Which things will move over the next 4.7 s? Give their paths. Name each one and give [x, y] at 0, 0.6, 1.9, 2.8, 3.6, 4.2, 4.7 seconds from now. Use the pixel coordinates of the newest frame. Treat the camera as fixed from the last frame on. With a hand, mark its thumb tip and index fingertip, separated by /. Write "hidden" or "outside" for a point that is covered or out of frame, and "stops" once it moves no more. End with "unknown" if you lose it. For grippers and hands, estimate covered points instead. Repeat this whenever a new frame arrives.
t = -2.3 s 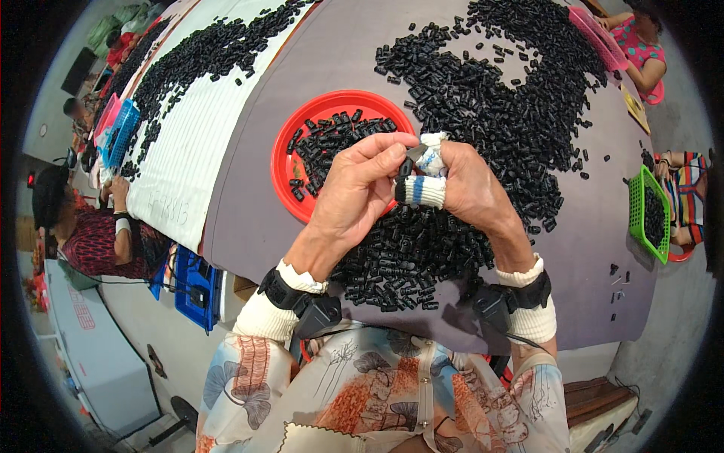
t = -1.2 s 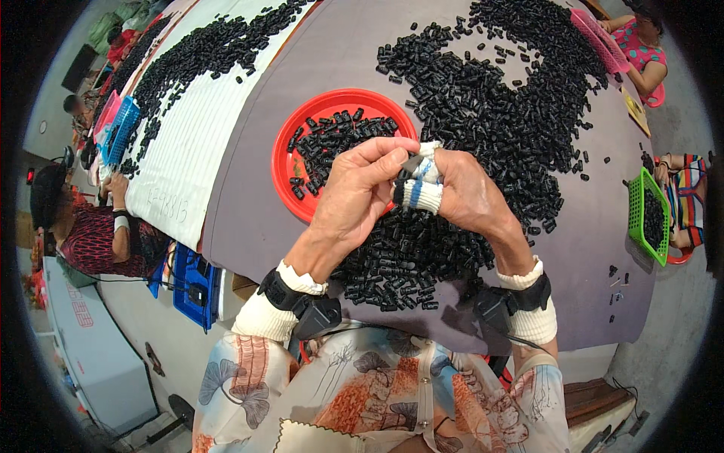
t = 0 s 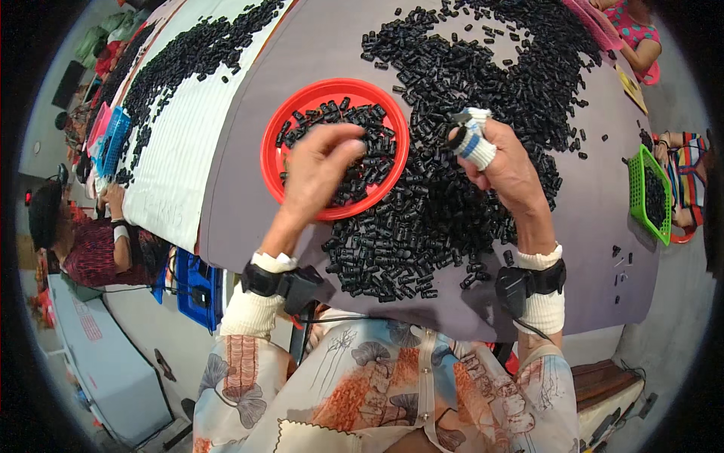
small metal trimming blade: [462, 118] [455, 141] [454, 152] [454, 162] [444, 162] [448, 160] [450, 156]
small black plastic cap: hidden hidden [416, 169] [428, 167] [422, 173] [424, 170] [433, 164]
left hand: [358, 146]/[358, 134] [435, 225]/[441, 212] [408, 169]/[415, 162] [418, 168]/[426, 147] [412, 168]/[424, 156] [416, 165]/[427, 152] [424, 163]/[433, 149]
right hand: [456, 139]/[452, 142] [451, 162]/[448, 165] [441, 175]/[443, 176] [431, 189]/[433, 170] [425, 192]/[428, 184] [427, 191]/[432, 177] [427, 191]/[437, 169]

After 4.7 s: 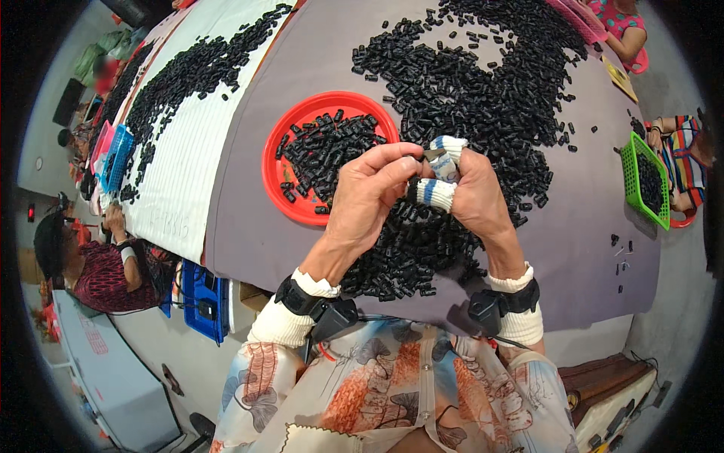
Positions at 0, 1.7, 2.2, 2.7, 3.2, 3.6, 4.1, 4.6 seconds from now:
small metal trimming blade: [433, 154] [408, 141] [412, 139] [418, 132] [417, 126] [414, 130] [413, 129] [406, 136]
small black plastic cap: [417, 163] [399, 151] [402, 151] [402, 141] [401, 141] [397, 143] [395, 146] [387, 148]
left hand: [408, 162]/[417, 149] [388, 127]/[408, 125] [391, 129]/[410, 127] [390, 124]/[410, 121] [393, 134]/[405, 122] [385, 130]/[406, 119] [382, 133]/[400, 122] [370, 139]/[383, 124]
right hand: [414, 188]/[422, 168] [396, 168]/[409, 162] [401, 174]/[409, 162] [400, 170]/[411, 160] [400, 164]/[411, 152] [399, 168]/[410, 154] [398, 165]/[406, 154] [393, 174]/[404, 162]

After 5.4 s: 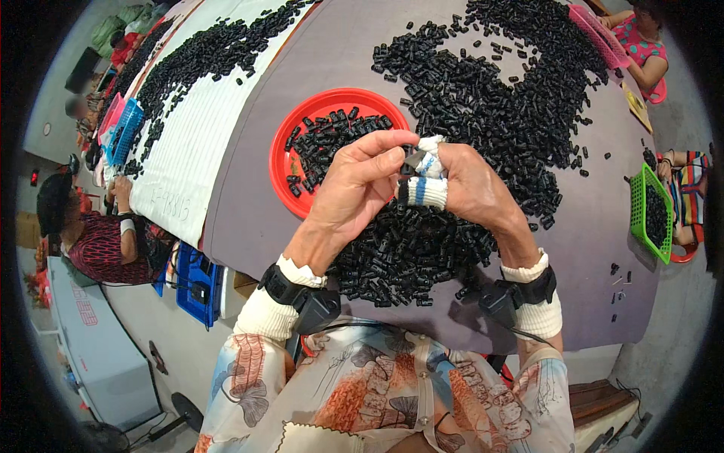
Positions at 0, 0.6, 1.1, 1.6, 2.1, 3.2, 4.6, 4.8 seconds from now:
small metal trimming blade: [415, 159] [428, 142] [433, 145] [438, 147] [423, 152] [412, 155] [449, 177] [461, 158]
left hand: [399, 149]/[415, 136] [390, 158]/[406, 138] [391, 156]/[403, 139] [394, 156]/[408, 140] [391, 150]/[409, 140] [393, 146]/[408, 142] [418, 246]/[421, 234] [413, 185]/[421, 173]
right hand: [404, 189]/[414, 176] [405, 171]/[407, 166] [407, 178]/[411, 165] [407, 180]/[411, 167] [401, 186]/[410, 174] [397, 186]/[409, 179] [443, 200]/[439, 196] [450, 183]/[449, 178]

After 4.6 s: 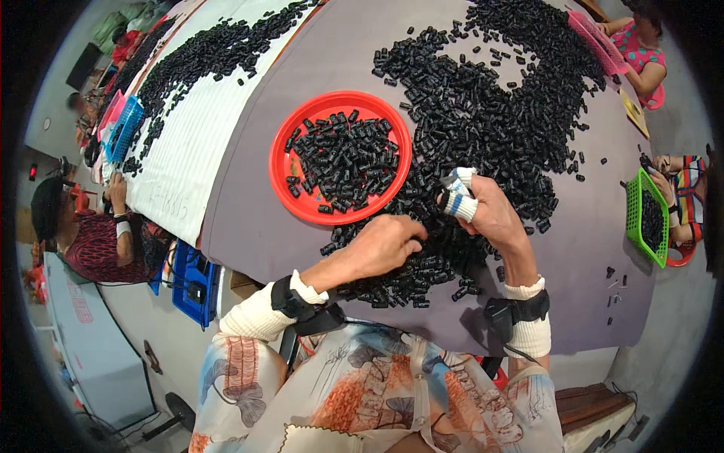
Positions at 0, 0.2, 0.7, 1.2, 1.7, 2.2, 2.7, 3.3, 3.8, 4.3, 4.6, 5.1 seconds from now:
small metal trimming blade: [449, 179] [462, 160] [443, 117] [436, 106] [442, 112] [460, 123] [465, 133] [465, 135] [448, 140] [431, 146] [427, 150] [423, 159]
small black plastic cap: hidden [419, 180] [411, 132] [403, 125] [415, 124] [429, 138] [437, 157] [434, 164] [433, 160] [417, 158] [416, 162] [414, 169]
left hand: [417, 247]/[421, 235] [414, 186]/[422, 174] [397, 127]/[411, 111] [389, 114]/[400, 104] [397, 117]/[405, 108] [414, 125]/[425, 124] [425, 143]/[435, 136] [421, 150]/[434, 141] [421, 157]/[438, 143] [407, 140]/[422, 135] [407, 141]/[424, 138] [410, 142]/[426, 139]
right hand: [443, 201]/[439, 197] [451, 184]/[450, 179] [423, 149]/[420, 134] [407, 142]/[416, 123] [422, 132]/[425, 116] [441, 148]/[442, 129] [448, 163]/[446, 143] [447, 167]/[442, 149] [446, 151]/[443, 140] [416, 183]/[424, 168] [415, 184]/[426, 172] [410, 188]/[423, 177]

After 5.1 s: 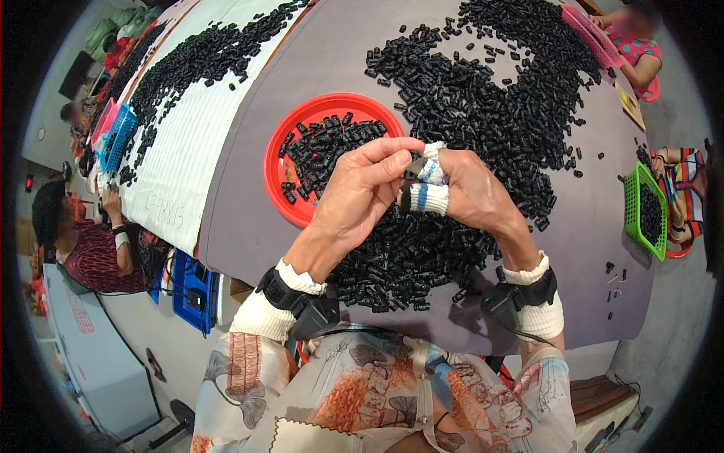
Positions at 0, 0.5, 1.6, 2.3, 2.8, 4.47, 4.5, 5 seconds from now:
small metal trimming blade: [416, 165] [421, 157] [434, 145] [436, 140] [413, 156] [422, 153] [421, 153] [414, 161]
small black plastic cap: [408, 177] [411, 169] [409, 160] [400, 164] [403, 171] [409, 168] [409, 168] [405, 174]
left hand: [403, 149]/[419, 145] [402, 147]/[419, 142] [397, 151]/[410, 139] [388, 152]/[402, 140] [390, 156]/[406, 145] stops
right hand: [404, 195]/[417, 183] [408, 192]/[417, 181] [408, 183]/[421, 144] [414, 174]/[423, 149] [403, 194]/[415, 180] [403, 192]/[417, 185] [402, 193]/[416, 186] [399, 197]/[415, 185]

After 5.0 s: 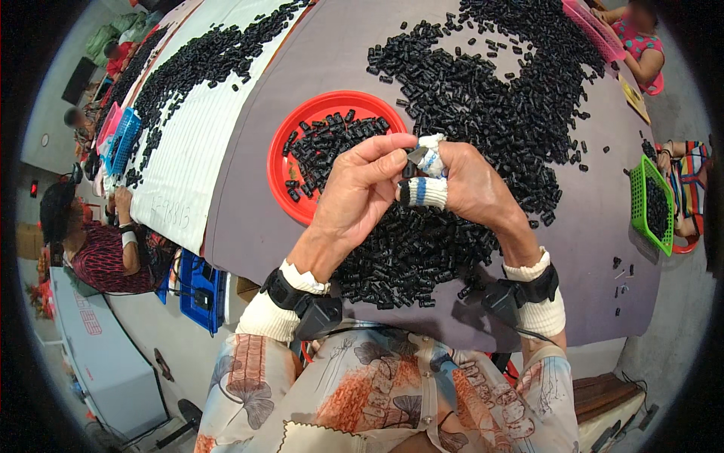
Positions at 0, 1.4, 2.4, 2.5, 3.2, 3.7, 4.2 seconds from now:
small metal trimming blade: [416, 155] [416, 155] [413, 158] [416, 156] [431, 144] [413, 164] [409, 161]
left hand: [396, 150]/[412, 139] [397, 153]/[411, 141] [396, 153]/[407, 143] [397, 151]/[409, 139] [388, 152]/[400, 136] [402, 165]/[406, 142] [388, 167]/[398, 146]
right hand: [402, 191]/[418, 180] [401, 191]/[413, 181] [398, 195]/[408, 180] [399, 194]/[410, 181] [408, 189]/[415, 165] [398, 193]/[402, 164] [393, 192]/[398, 162]

